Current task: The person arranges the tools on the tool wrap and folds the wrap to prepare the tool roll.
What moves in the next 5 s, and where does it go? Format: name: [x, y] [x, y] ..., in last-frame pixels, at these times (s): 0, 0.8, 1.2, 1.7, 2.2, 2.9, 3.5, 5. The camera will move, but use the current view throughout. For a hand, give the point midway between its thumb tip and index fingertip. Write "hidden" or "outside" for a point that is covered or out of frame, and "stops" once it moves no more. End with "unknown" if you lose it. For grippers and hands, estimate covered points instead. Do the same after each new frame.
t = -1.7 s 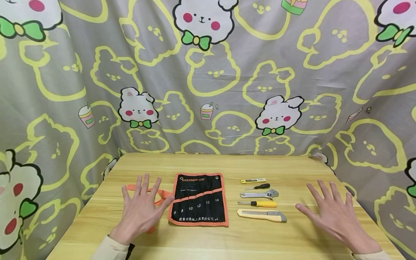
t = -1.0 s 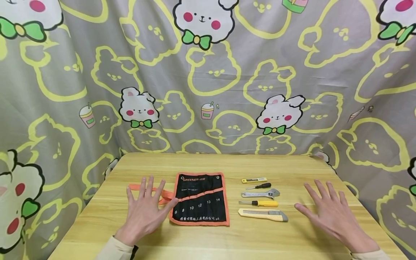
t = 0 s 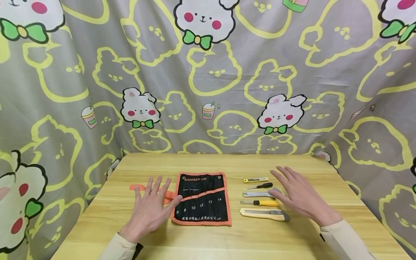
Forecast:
left hand: [174, 188] [186, 197] [191, 206] [193, 210] [191, 212] [187, 214] [181, 211] [193, 216]
right hand: [271, 182] [232, 180] [219, 186] [212, 191] [208, 192] [207, 195] [208, 198] [203, 194]

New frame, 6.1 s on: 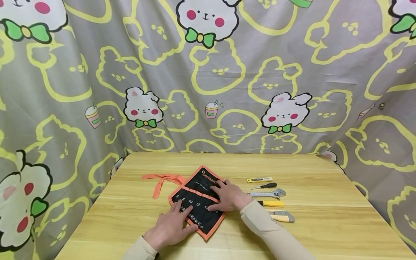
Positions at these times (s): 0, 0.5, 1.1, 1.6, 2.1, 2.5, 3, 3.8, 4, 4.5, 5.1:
black tool wrap with orange trim: [202, 201] [203, 202] [205, 202] [206, 202] [206, 202] [207, 202] [208, 201] stops
right hand: [209, 199] [210, 203] [213, 207] [208, 196] [208, 198] [210, 199] [213, 200] [215, 203] [216, 201] [235, 193] [265, 200]

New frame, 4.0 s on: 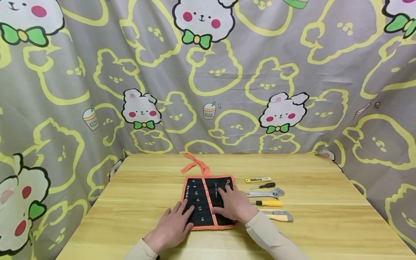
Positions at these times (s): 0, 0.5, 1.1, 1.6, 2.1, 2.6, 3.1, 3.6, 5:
large pale yellow utility knife with grey end: [270, 214] [270, 214] [270, 214] [270, 214] [270, 214] [268, 215] [268, 214] [267, 215] [259, 212]
right hand: [215, 201] [234, 194] [264, 200] [277, 210] [280, 216] [278, 218] [276, 219] [276, 219] [269, 213]

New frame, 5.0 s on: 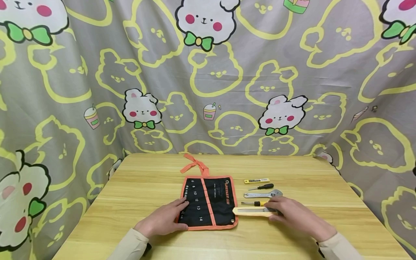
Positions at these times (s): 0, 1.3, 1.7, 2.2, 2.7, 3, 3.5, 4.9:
large pale yellow utility knife with grey end: [257, 212] [239, 217] [234, 217] [232, 218] [232, 218] [232, 218] [231, 218] [225, 218]
right hand: [268, 214] [248, 219] [244, 220] [240, 222] [250, 217] [252, 217] [253, 221] [242, 223]

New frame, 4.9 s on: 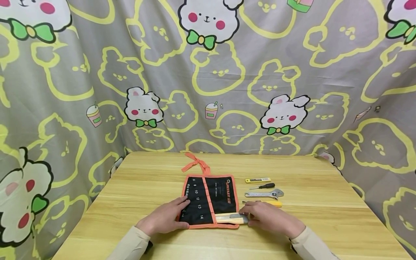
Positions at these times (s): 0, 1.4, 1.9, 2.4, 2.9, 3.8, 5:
right hand: [243, 222] [243, 221] [242, 222] [240, 223] [237, 224] [233, 224] [232, 222]

